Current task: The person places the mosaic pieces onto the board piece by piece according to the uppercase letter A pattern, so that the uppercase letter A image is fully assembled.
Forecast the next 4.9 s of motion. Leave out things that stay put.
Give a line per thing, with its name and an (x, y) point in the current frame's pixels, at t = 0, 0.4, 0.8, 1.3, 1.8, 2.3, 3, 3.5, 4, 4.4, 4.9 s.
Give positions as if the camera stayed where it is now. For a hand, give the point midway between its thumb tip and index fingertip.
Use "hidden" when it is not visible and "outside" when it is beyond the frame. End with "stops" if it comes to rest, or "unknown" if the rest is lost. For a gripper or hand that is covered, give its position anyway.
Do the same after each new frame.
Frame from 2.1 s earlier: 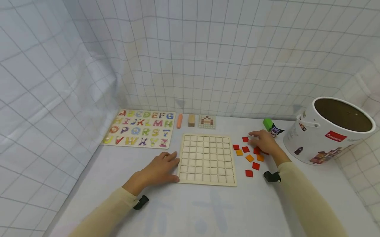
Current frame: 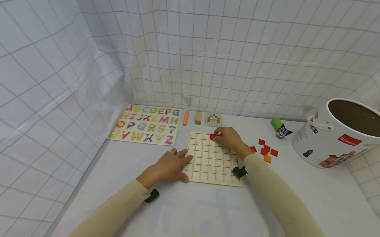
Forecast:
red square mosaic tile: (274, 153) (274, 153) (274, 153) (274, 153) (274, 152) (276, 148) (224, 142) (219, 143) stops
right hand: (208, 136) (209, 136) (250, 141) (268, 153) (269, 153) (269, 150) (219, 142) (215, 142) (215, 143) (241, 136) (264, 143)

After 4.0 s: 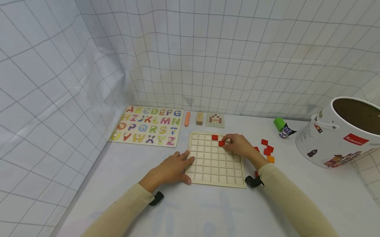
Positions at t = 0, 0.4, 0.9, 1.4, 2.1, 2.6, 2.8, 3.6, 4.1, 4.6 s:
red square mosaic tile: (264, 142) (264, 142) (264, 142) (264, 141) (267, 138) (251, 138) (239, 142) (229, 150) stops
right hand: (217, 143) (243, 137) (267, 144) (256, 141) (259, 136) (244, 138) (232, 142) (223, 151) (229, 144) (261, 143)

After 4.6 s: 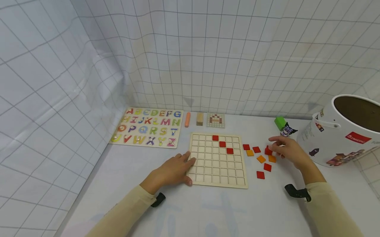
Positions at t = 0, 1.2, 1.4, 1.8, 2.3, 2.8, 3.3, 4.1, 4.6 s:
red square mosaic tile: (256, 149) (257, 149) (257, 148) (255, 145) (237, 150) (230, 157) stops
right hand: (262, 143) (248, 150) (248, 151) (245, 146) (232, 151) (225, 157) (229, 155) (266, 142) (256, 150)

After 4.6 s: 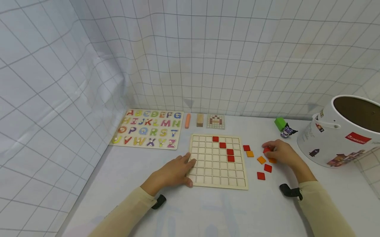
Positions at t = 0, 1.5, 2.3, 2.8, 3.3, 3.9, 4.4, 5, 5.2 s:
red square mosaic tile: (267, 151) (241, 158) (231, 165) stops
red square mosaic tile: (270, 149) (270, 149) (270, 149) (270, 149) (270, 149) (270, 149) (271, 144) (247, 138) (234, 140)
right hand: (257, 150) (236, 158) (226, 166) (245, 152) (262, 146) (260, 149) (260, 143) (239, 138) (226, 139)

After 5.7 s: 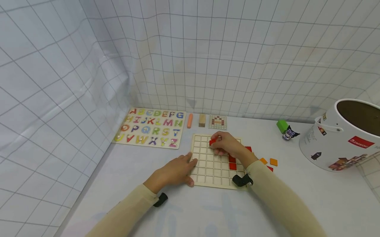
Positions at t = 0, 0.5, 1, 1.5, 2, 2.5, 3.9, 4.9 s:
red square mosaic tile: (249, 149) (249, 149) (249, 149) (249, 149) (249, 149) (248, 148) (243, 139) (203, 149)
right hand: (204, 142) (204, 145) (209, 140) (254, 140) (252, 147) (241, 148) (236, 138) (197, 150)

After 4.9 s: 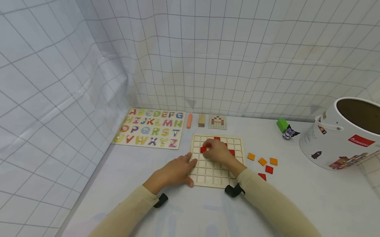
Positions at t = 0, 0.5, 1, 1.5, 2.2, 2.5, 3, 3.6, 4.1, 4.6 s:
red square mosaic tile: (262, 176) (262, 176) (262, 176) (262, 176) (262, 179) (263, 179) (262, 176) (255, 177) (239, 171) (223, 166)
right hand: (197, 150) (196, 150) (240, 149) (263, 177) (255, 180) (256, 180) (253, 177) (248, 176) (232, 171) (215, 167)

